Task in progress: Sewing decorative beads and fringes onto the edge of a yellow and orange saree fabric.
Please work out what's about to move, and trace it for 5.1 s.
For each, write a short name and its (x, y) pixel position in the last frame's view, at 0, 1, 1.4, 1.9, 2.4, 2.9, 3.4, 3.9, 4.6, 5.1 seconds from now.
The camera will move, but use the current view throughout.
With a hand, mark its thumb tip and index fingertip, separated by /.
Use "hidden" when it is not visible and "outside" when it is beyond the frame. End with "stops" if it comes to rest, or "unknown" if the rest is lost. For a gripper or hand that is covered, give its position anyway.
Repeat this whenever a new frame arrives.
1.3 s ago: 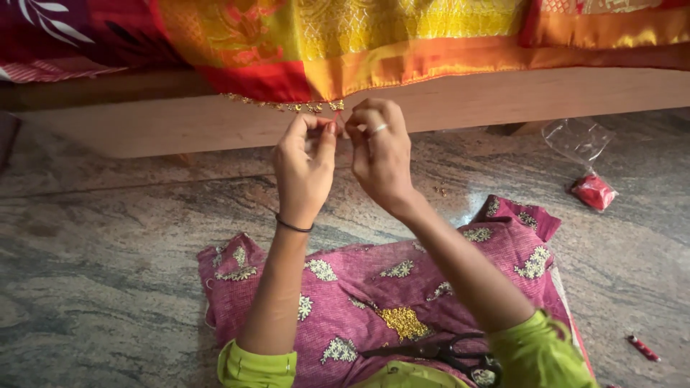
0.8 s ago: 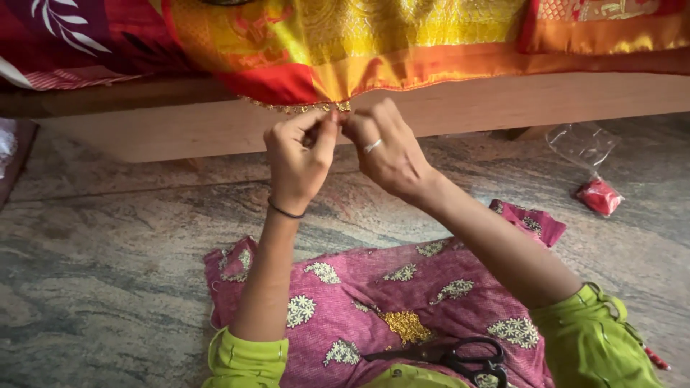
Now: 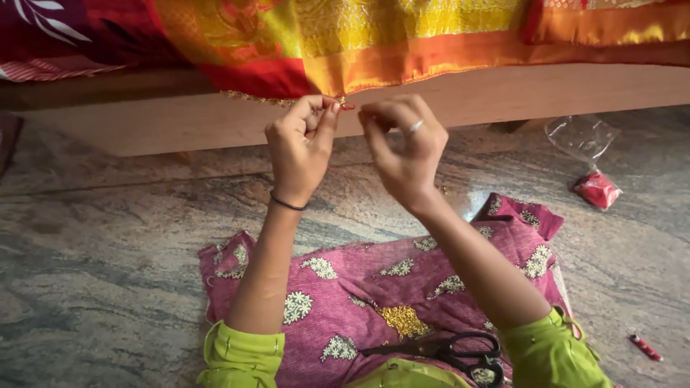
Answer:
black-handled scissors: (437, 348) (437, 348) (437, 348) (437, 348) (437, 348) (424, 350) (428, 345) (450, 236) (428, 141) (436, 161)
red sewing thread: (347, 108) (333, 133) (341, 135) (335, 133) (332, 112) (330, 113) (329, 123) (329, 143) (345, 155) (332, 149)
left hand: (334, 104)/(334, 107) (328, 137)/(330, 140) (335, 137)/(336, 145) (322, 133)/(326, 138) (326, 113)/(330, 113) (326, 109)/(329, 93) (321, 108)/(325, 102) (318, 99)/(326, 102) (324, 111)/(331, 113) (326, 110)/(328, 113)
right hand: (362, 112)/(368, 106) (364, 111)/(355, 111) (355, 113)/(350, 116) (348, 116)/(344, 116) (365, 212)/(377, 179) (451, 356)/(433, 340) (468, 378)/(441, 344) (454, 259)/(462, 258) (444, 187)/(473, 177) (448, 198)/(464, 191)

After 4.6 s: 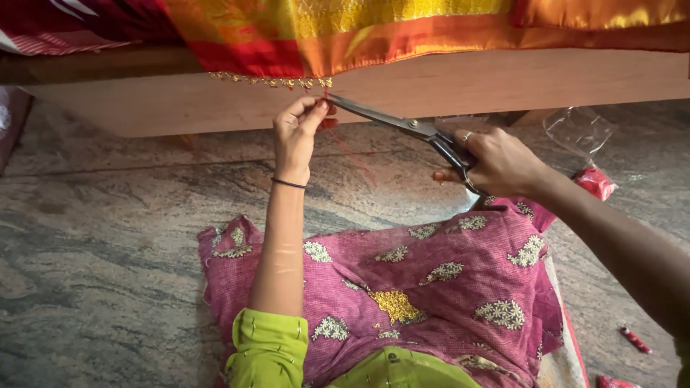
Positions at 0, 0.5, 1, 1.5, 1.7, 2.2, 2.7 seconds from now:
black-handled scissors: (423, 130) (431, 151) (425, 350) (415, 349) (415, 345) (422, 340) (422, 340)
red sewing thread: (343, 145) (330, 140) (330, 145) (331, 149) (354, 173) (334, 212) (333, 304)
left hand: (322, 103)/(329, 105) (324, 102)/(326, 104) (309, 86)/(306, 91) (318, 87)/(319, 85) (346, 113)/(358, 108) (280, 154)/(286, 152) (133, 314)/(139, 315)
right hand: (440, 177)/(469, 168) (444, 188)/(460, 182) (458, 363)/(436, 344) (460, 365)/(433, 341) (456, 357)/(428, 331) (383, 249)/(379, 252) (438, 304)/(439, 302)

